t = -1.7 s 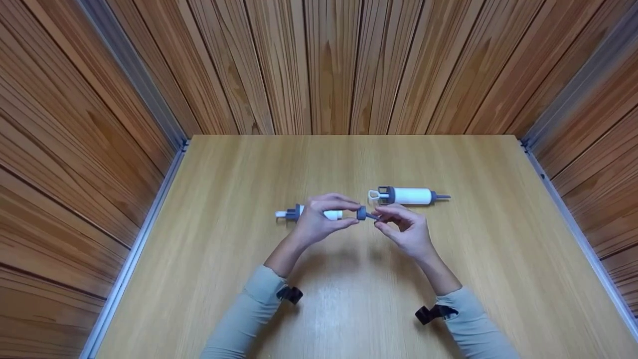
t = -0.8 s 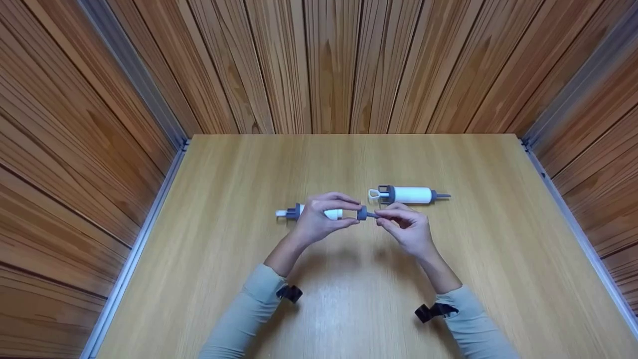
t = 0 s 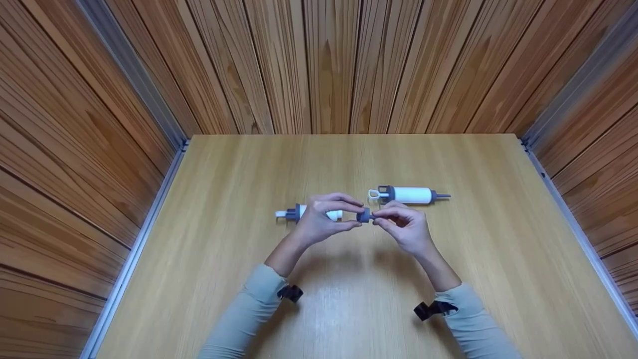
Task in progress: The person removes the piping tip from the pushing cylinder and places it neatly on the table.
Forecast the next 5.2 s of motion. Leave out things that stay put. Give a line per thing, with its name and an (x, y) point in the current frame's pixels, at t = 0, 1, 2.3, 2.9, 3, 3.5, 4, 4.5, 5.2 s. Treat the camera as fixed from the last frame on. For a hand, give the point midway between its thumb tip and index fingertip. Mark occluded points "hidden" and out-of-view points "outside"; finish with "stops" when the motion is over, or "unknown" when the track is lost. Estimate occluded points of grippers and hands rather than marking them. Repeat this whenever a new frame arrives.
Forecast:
gray screw ring cap: (364, 215) (366, 214) (366, 211) (370, 211) (370, 211) (373, 208) (376, 205) (379, 206) (398, 204)
right hand: (380, 219) (377, 216) (381, 209) (378, 212) (378, 212) (381, 209) (383, 207) (385, 207) (405, 206)

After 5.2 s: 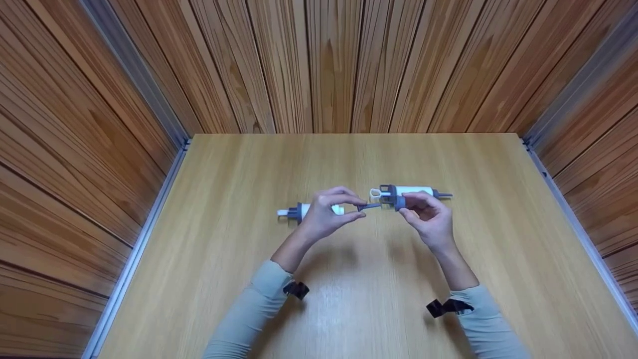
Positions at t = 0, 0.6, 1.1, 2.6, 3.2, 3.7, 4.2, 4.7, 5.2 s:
gray screw ring cap: (400, 202) (417, 199) (424, 193) (434, 202) (432, 212) (432, 217) stops
gray piping tip: (368, 206) (377, 203) (388, 199) (398, 205) (395, 213) (393, 217) stops
left hand: (370, 210) (380, 207) (390, 202) (400, 206) (397, 215) (397, 218) stops
right hand: (407, 204) (425, 201) (432, 195) (441, 204) (439, 213) (441, 217) stops

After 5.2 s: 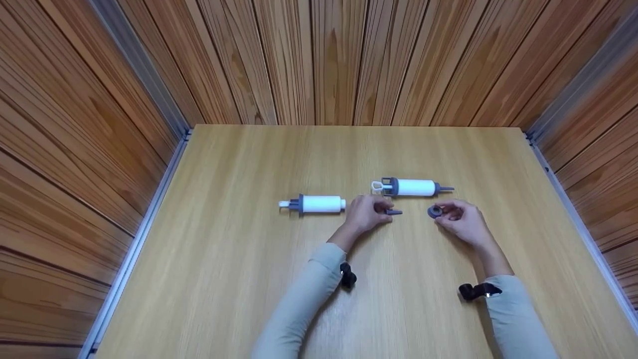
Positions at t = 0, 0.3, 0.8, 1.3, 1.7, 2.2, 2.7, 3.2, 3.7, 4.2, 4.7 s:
white piping syringe with nozzle and loop handle: (414, 187) (414, 187) (414, 187) (414, 187) (414, 187) (413, 188) (412, 189) (412, 189) (411, 188) (408, 187) (400, 184)
left hand: (398, 213) (399, 210) (411, 191) (413, 184) (410, 185) (407, 189) (402, 190) (403, 191) (402, 190) (398, 188) (390, 185)
right hand: (441, 213) (441, 211) (442, 210) (442, 210) (442, 210) (443, 210) (443, 210) (443, 211) (450, 206) (448, 202) (443, 199)

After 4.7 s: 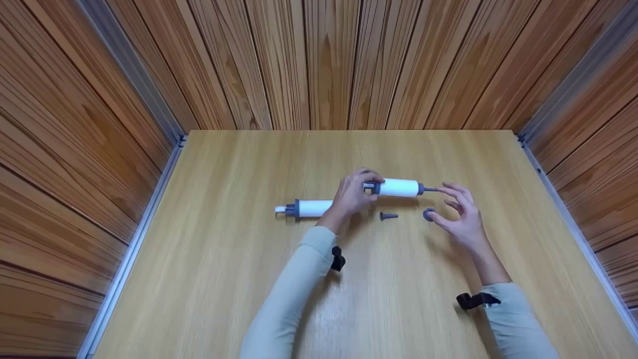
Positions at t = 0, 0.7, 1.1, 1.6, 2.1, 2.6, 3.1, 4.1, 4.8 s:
white piping syringe with nozzle and loop handle: (396, 187) (387, 189) (384, 189) (382, 187) (374, 189) (372, 189) (373, 191) (366, 201) (360, 206)
left hand: (386, 189) (376, 191) (372, 191) (369, 191) (360, 193) (356, 196) (357, 196) (365, 205) (360, 214)
right hand: (438, 202) (439, 196) (438, 190) (426, 188) (418, 190) (409, 193) (409, 194) (404, 201) (395, 206)

